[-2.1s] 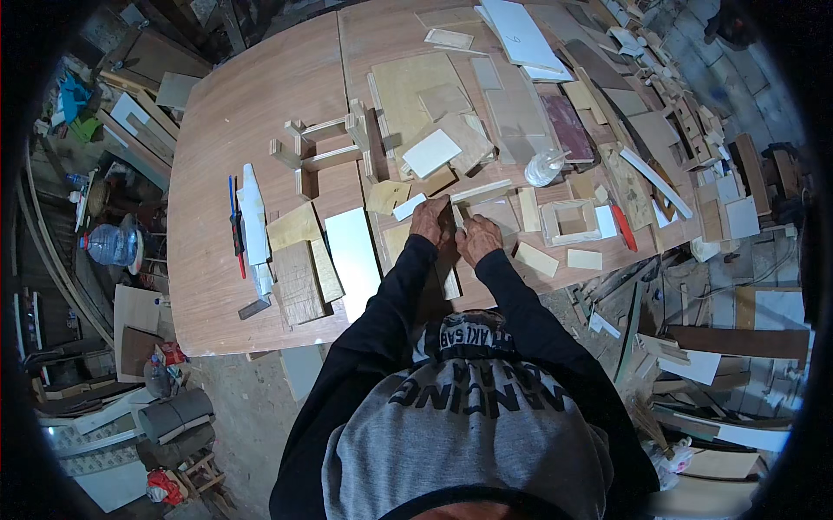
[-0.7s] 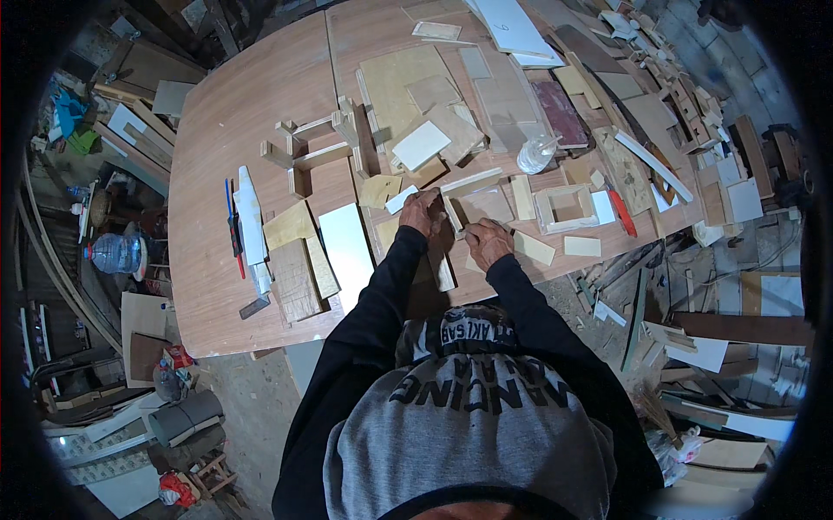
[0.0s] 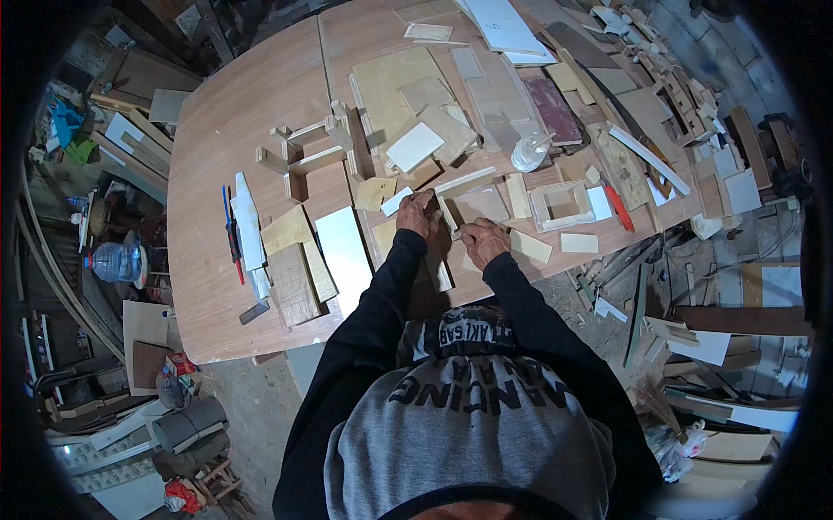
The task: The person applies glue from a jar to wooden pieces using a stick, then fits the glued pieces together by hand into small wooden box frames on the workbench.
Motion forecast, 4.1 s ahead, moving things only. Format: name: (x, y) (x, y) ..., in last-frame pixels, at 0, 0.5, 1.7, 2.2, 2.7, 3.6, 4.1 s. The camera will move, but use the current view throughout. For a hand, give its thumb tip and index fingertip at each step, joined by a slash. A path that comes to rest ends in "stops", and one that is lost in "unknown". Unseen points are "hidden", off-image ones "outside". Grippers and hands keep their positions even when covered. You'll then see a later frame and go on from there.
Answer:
left hand: (435, 215)/(430, 193) (439, 212)/(431, 195) (432, 210)/(430, 196) (434, 208)/(425, 208) (432, 210)/(429, 200) (460, 243)/(427, 189) unknown
right hand: (464, 235)/(464, 237) (462, 235)/(461, 234) (462, 235)/(464, 228) (470, 229)/(472, 223) (469, 232)/(474, 224) (473, 239)/(472, 217) (472, 239)/(471, 217)

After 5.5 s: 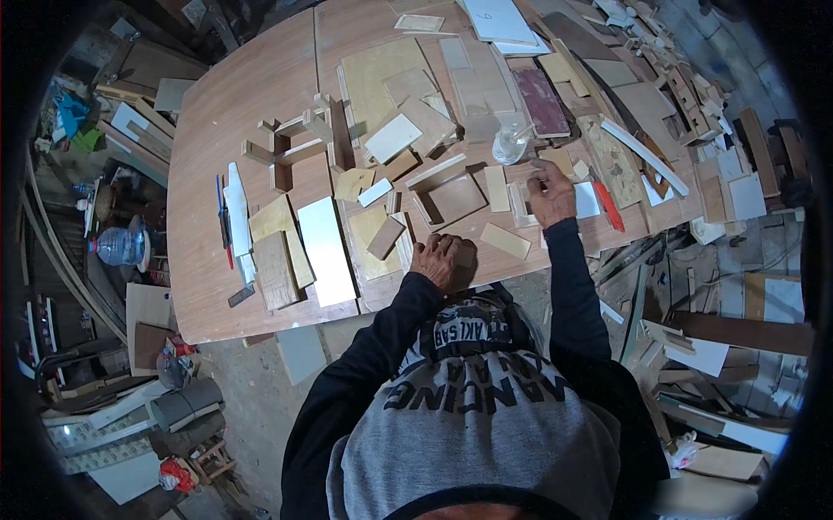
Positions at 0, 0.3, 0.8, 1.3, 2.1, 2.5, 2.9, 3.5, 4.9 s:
small pale plywood piece: (462, 256) (460, 252) (461, 213) (485, 212) (475, 194) (474, 196) (466, 189) (473, 187) (489, 189)
left hand: (451, 260)/(457, 240) (457, 259)/(458, 246) (467, 221)/(452, 203) (499, 226)/(483, 206) (488, 204)/(473, 181) (486, 200)/(475, 178) (456, 174)/(458, 172) (460, 167)/(466, 170) (503, 197)/(496, 191)
right hand: (532, 180)/(532, 165) (526, 199)/(525, 187) (507, 221)/(499, 212) (502, 227)/(494, 215) (532, 178)/(528, 175) (522, 132)/(532, 122) (519, 150)/(522, 140) (494, 184)/(489, 173) (506, 184)/(498, 174)

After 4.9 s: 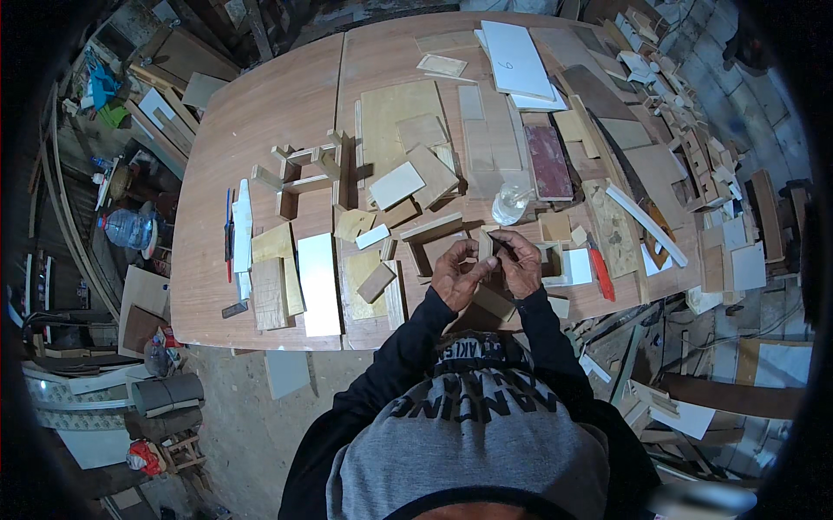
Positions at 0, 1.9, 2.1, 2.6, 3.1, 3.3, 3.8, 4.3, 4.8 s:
small pale plywood piece: (484, 246) (478, 229) (473, 228) (469, 227) (470, 245) (476, 250) (481, 267) (470, 284) (446, 289)
left hand: (491, 261)/(486, 253) (488, 242)/(470, 217) (483, 233)/(464, 212) (477, 235)/(469, 213) (474, 250)/(470, 231) (481, 258)/(478, 239) (485, 277)/(483, 258) (475, 292)/(471, 272) (452, 296)/(444, 278)
right hand: (498, 247)/(491, 236) (495, 255)/(485, 250) (491, 257)/(484, 254) (492, 255)/(488, 257) (557, 218)/(559, 209) (596, 242)/(601, 233) (597, 275)/(604, 263) (565, 196)/(579, 188) (549, 172)/(571, 174)

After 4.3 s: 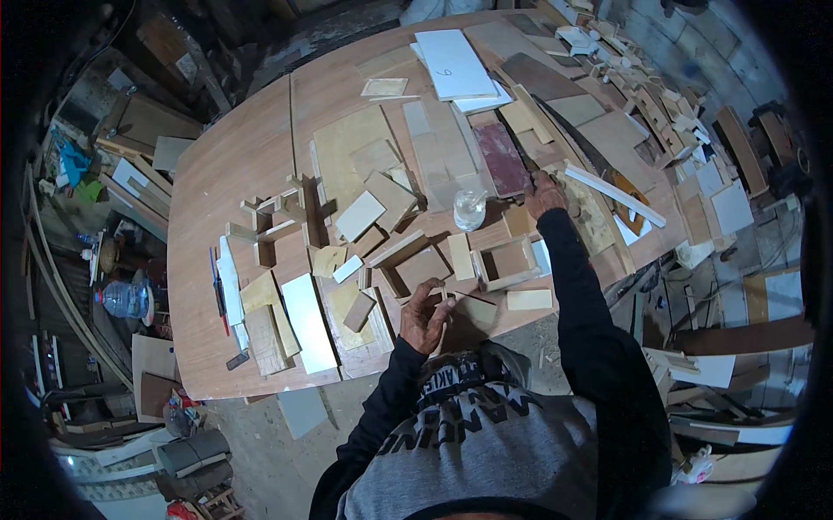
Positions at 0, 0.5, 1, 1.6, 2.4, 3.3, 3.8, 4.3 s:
small pale plywood piece: (444, 296) (422, 306) (436, 298) (439, 317) hidden hidden (493, 279) (487, 279)
maroon sanding board: (502, 159) (501, 156) (551, 151) (482, 331) (542, 335) (570, 317) (581, 295) (569, 306)
left hand: (450, 302)/(443, 284) (428, 311)/(419, 296) (447, 307)/(432, 283) (451, 327)/(438, 314) (509, 277)/(505, 262) (526, 284)/(521, 274) (493, 294)/(491, 275) (483, 296)/(479, 271)
right hand: (525, 188)/(539, 176) (508, 167)/(532, 163) (572, 181)/(564, 171) (512, 345)/(509, 311) (548, 322)/(535, 293) (558, 327)/(548, 301) (538, 310)/(589, 258) (561, 304)/(561, 279)

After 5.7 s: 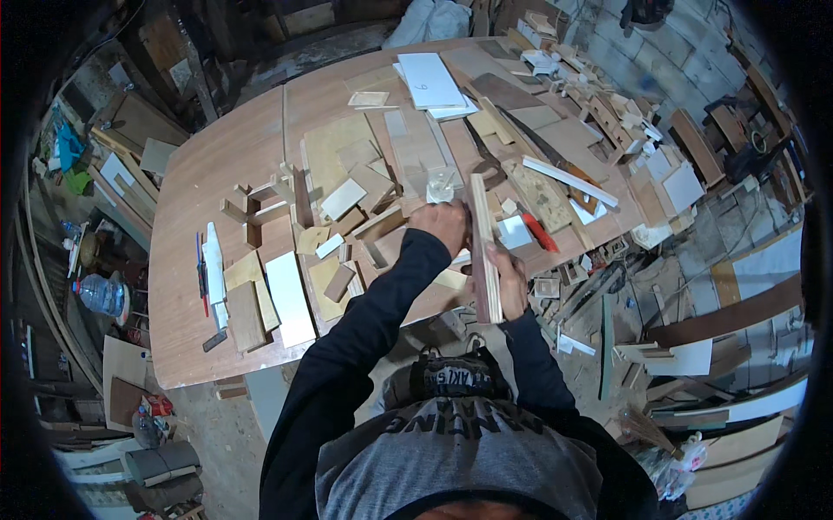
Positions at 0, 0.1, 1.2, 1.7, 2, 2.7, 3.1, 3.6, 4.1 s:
maroon sanding board: (484, 248) (492, 244) (505, 240) (539, 241) (530, 241) (513, 265) stops
left hand: (459, 224)/(454, 220) (462, 223)/(457, 219) (478, 225)/(471, 225) (489, 246)/(483, 230) (479, 248)/(468, 238) (469, 245)/(462, 234) (481, 235)/(474, 229) (480, 237)/(472, 232) (487, 247)/(478, 239)
right hand: (494, 239)/(477, 252) (499, 236)/(480, 245) (509, 240)/(495, 250) (558, 244)/(533, 223) (533, 255)/(548, 209) (512, 267)/(516, 240) (515, 255)/(503, 270) (512, 256)/(500, 273) (518, 253)/(502, 267)

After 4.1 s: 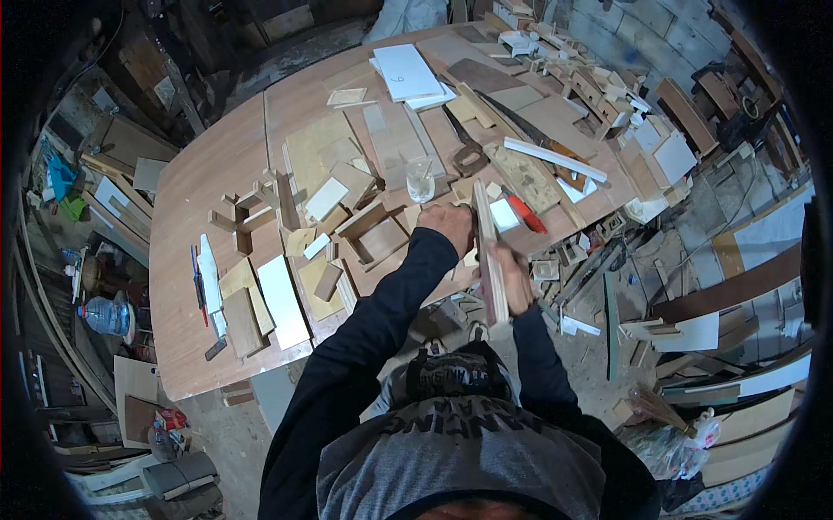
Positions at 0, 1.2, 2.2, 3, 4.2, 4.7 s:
maroon sanding board: (489, 253) (507, 246) (482, 251) (496, 256) (470, 263) (472, 266)
left hand: (468, 233)/(459, 226) (472, 235)/(464, 222) (459, 245)/(455, 237) (448, 243)/(445, 222) (448, 244)/(441, 239) (448, 242)/(442, 240)
right hand: (498, 237)/(485, 253) (507, 242)/(515, 220) (473, 260)/(483, 225) (499, 248)/(498, 236) (468, 256)/(468, 251) (470, 254)/(468, 254)

